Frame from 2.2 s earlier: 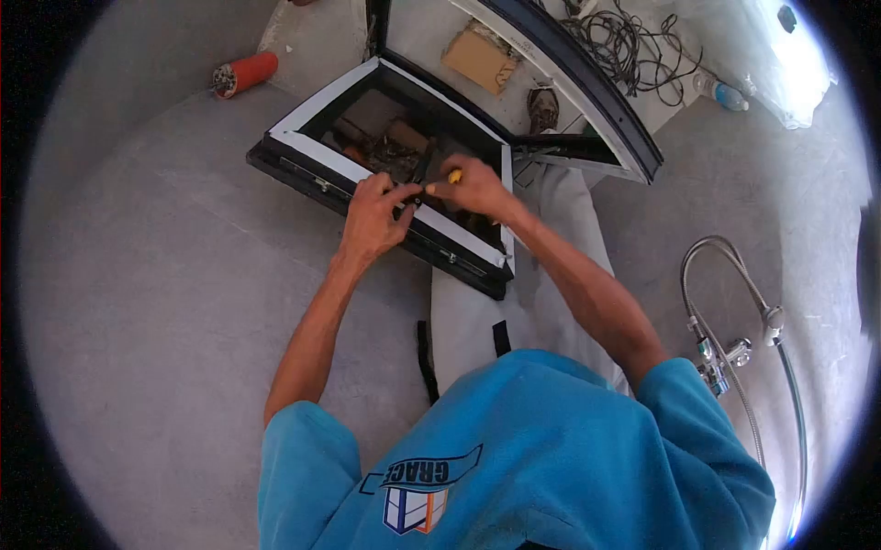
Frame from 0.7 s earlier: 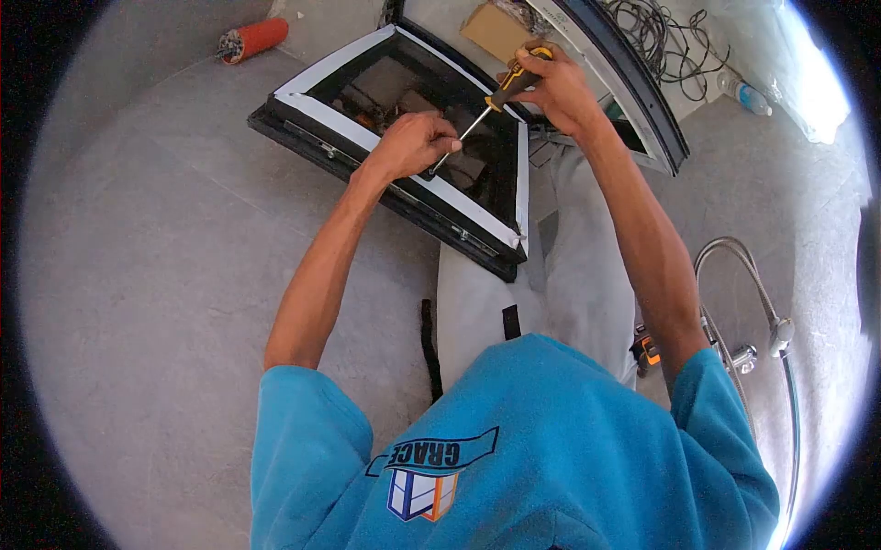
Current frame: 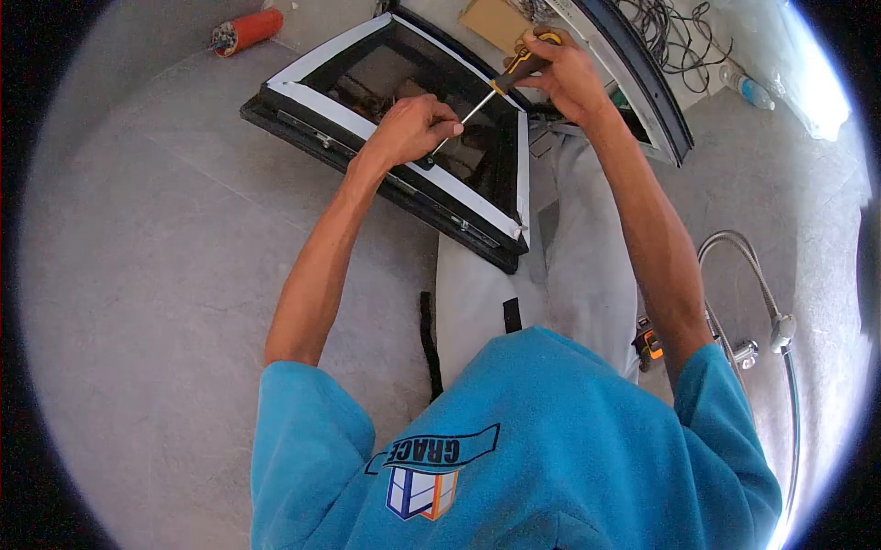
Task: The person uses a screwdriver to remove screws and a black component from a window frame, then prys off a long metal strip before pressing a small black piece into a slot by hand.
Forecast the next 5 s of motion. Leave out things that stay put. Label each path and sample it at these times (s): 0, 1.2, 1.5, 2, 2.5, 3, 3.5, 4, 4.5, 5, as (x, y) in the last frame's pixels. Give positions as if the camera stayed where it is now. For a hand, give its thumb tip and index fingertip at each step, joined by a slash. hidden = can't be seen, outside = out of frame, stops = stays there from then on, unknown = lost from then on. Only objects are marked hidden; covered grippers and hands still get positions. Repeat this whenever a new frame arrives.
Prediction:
yellow and black screwdriver: (500, 85) (496, 93) (505, 106) (496, 100) (499, 106) (501, 106) (495, 105) (498, 106) (500, 102) (492, 97)
left hand: (461, 132)/(450, 122) (464, 107)/(475, 114) (465, 132)/(485, 122) (452, 121)/(469, 114) (452, 118)/(469, 111) (445, 119)/(467, 115) (457, 124)/(470, 113) (444, 119)/(468, 121) (455, 121)/(470, 111) (451, 122)/(464, 123)
right hand: (530, 36)/(524, 35) (523, 56)/(519, 38) (529, 65)/(541, 71) (526, 59)/(534, 71) (527, 57)/(535, 67) (541, 67)/(553, 76) (534, 82)/(539, 72) (530, 59)/(535, 74) (535, 70)/(522, 47) (543, 73)/(526, 49)

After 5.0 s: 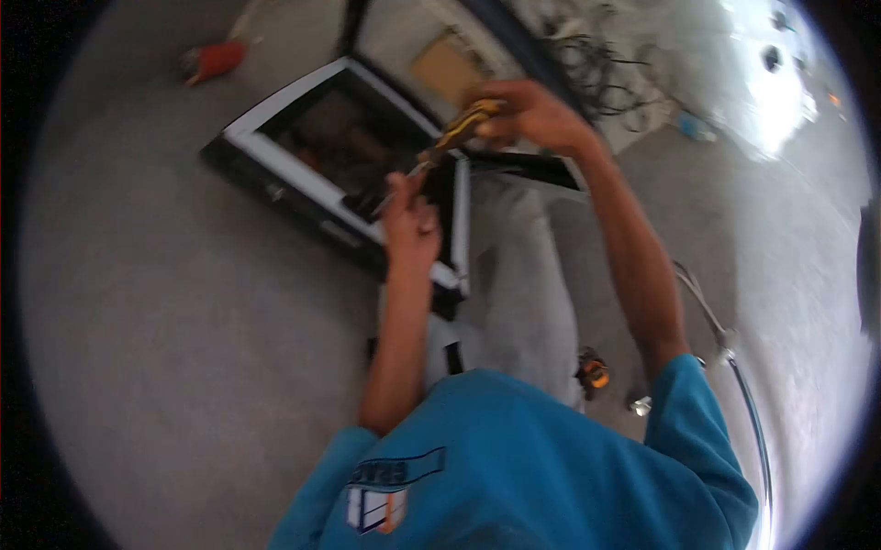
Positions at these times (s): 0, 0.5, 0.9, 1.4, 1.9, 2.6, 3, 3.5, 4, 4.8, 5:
yellow and black screwdriver: (432, 155) (429, 157) (429, 156) (436, 164) (434, 163) (424, 159) (429, 163) (426, 168) (434, 176) (413, 169) (429, 169)
left hand: (393, 179)/(405, 179) (385, 182)/(399, 177) (384, 179)/(407, 181) (381, 188)/(400, 185) (380, 188)/(397, 187) (371, 188)/(394, 186) (379, 189)/(397, 183) (376, 187)/(403, 184) (375, 196)/(396, 191) (359, 201)/(384, 194) (364, 201)/(389, 194)
right hand: (480, 134)/(466, 109) (466, 124)/(458, 113) (466, 130)/(456, 112) (458, 123)/(480, 134) (451, 124)/(452, 113) (465, 135)/(441, 112) (466, 148)/(461, 130) (455, 148)/(456, 129) (495, 193)/(488, 170) (450, 157)/(412, 140) (481, 147)/(451, 131)

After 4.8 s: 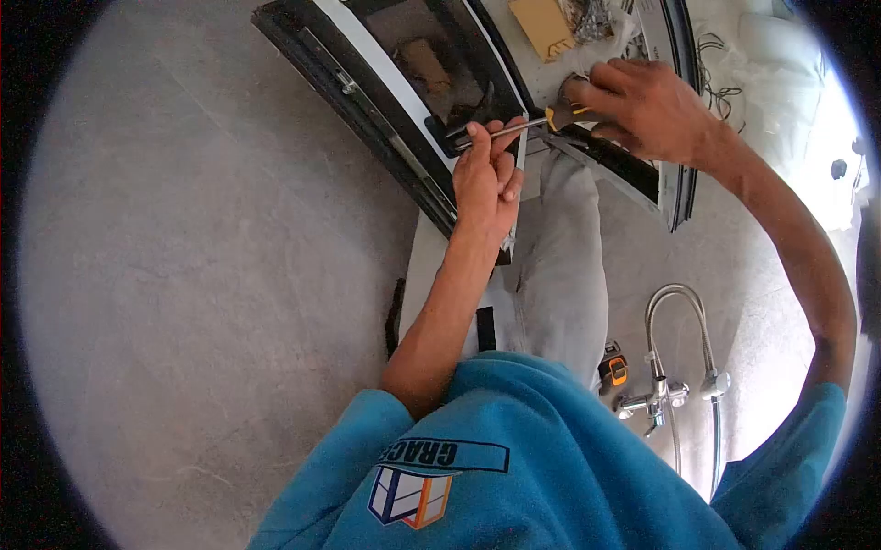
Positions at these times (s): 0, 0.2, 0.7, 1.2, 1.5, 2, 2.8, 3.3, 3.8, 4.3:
yellow and black screwdriver: (555, 118) (557, 123) (560, 126) (539, 121) (541, 136) (546, 136) (552, 125) (546, 129) (557, 130) (576, 170)
left hand: (468, 124)/(497, 127) (472, 126)/(501, 129) (475, 128)/(501, 129) (446, 137)/(480, 131) (472, 141)/(490, 134) (475, 142)/(496, 134) (477, 133)/(501, 132) (469, 134)/(495, 133) (469, 131)/(495, 131) (499, 148)/(519, 157)
right hand: (602, 127)/(578, 91) (612, 125)/(590, 95) (592, 138)/(574, 100) (597, 133)/(609, 116) (592, 127)/(601, 118) (589, 139)/(590, 109) (601, 129)/(615, 117) (596, 127)/(588, 105) (603, 157)/(588, 169) (590, 187)/(574, 160)

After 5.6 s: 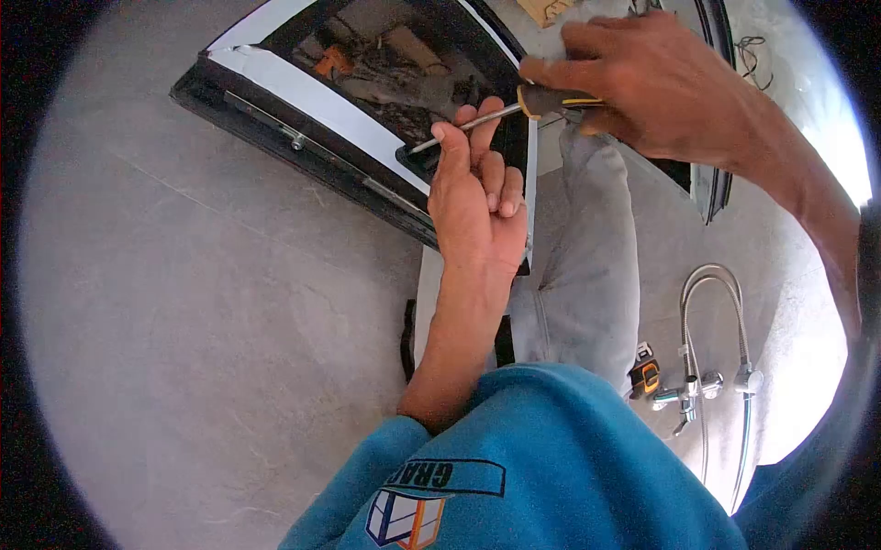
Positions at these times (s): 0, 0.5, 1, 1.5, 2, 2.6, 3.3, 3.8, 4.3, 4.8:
yellow and black screwdriver: (533, 102) (538, 109) (540, 106) (468, 92) (201, 73) (288, 156) (290, 145) (282, 161) (282, 160) (289, 151)
black and white hinged window sash: (383, 99) (383, 99) (383, 99) (383, 99) (422, 119) (417, 114) (425, 111) (421, 124) (422, 128) (423, 112)
black window handle: (443, 137) (443, 137) (443, 137) (457, 131) (469, 124) (468, 138) (474, 130) (495, 172) (494, 184) (479, 178)
left hand: (430, 125)/(469, 109) (444, 129)/(481, 114) (441, 119)/(479, 112) (350, 78)/(434, 84) (259, 75)/(203, 87) (275, 61)/(273, 92) (278, 59)/(263, 79) (272, 68)/(268, 101) (263, 62)/(262, 92) (244, 81)/(272, 84)
right hand: (588, 105)/(558, 72) (569, 110)/(552, 73) (602, 92)/(592, 92) (594, 64)/(586, 30) (472, 125)/(461, 95) (467, 95)/(470, 97) (494, 126)/(485, 95) (521, 220)/(533, 187) (518, 205)/(528, 196) (509, 187)/(505, 173)

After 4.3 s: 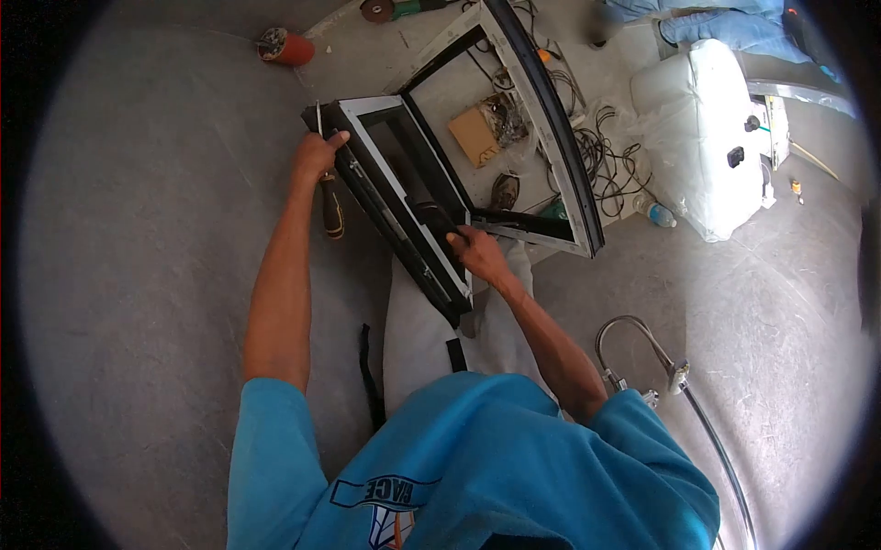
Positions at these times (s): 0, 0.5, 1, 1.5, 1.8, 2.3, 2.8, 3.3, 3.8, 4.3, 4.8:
yellow and black screwdriver: (328, 188) (322, 194) (318, 199) (327, 188) (324, 188) (324, 187) (323, 186) (321, 184) (321, 186) (325, 183) (327, 206)
black and white hinged window sash: (402, 198) (404, 194) (394, 194) (407, 196) (399, 193) (401, 196) (400, 196) (400, 190) (406, 192) (406, 188) (404, 180)
black window handle: (439, 221) (426, 242) (435, 220) (434, 200) (428, 202) (438, 220) (438, 218) (425, 199) (434, 214) (428, 210) (427, 203)
right hand: (452, 233)/(458, 238) (446, 249)/(443, 243) (449, 248)/(451, 226) (449, 193)/(437, 184) (444, 191)/(434, 179) (448, 250)/(461, 246) (458, 245)/(457, 233) (446, 191)/(437, 178) (456, 242)/(456, 233) (458, 222)/(449, 209) (471, 200)/(468, 182)

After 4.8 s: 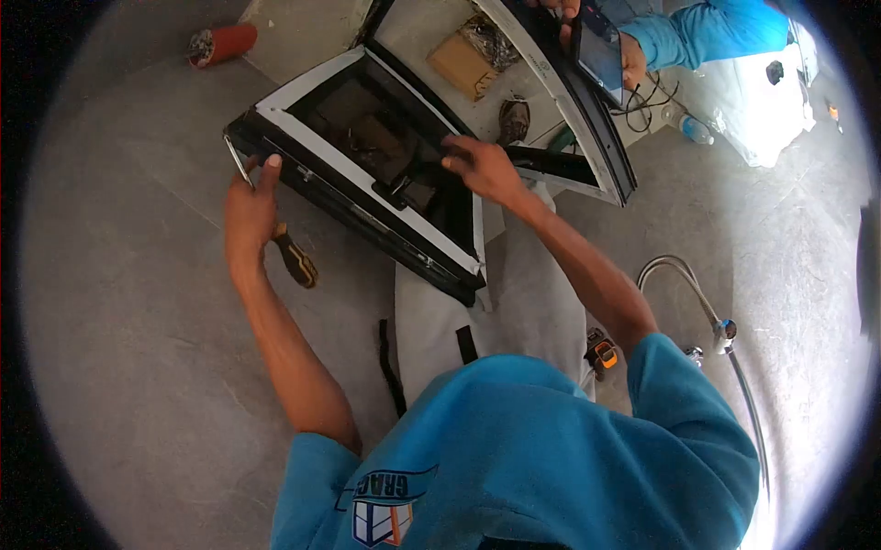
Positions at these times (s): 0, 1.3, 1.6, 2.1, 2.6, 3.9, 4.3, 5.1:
yellow and black screwdriver: (281, 236) (453, 140) (446, 138) (451, 134) (451, 133) (447, 126) (453, 108) (477, 163)
left hand: (273, 153)/(260, 166) (397, 163)/(425, 153) (394, 161)/(419, 151) (394, 161)/(420, 152) (396, 160)/(421, 150) (390, 160)/(418, 152) (412, 154)/(431, 142) (419, 185)/(436, 177)
right hand: (459, 164)/(451, 140) (482, 138)/(460, 119) (464, 134)/(454, 111) (472, 135)/(456, 108) (490, 128)/(478, 105) (485, 103)/(459, 94) (481, 97)/(475, 85) (510, 150)/(491, 137)

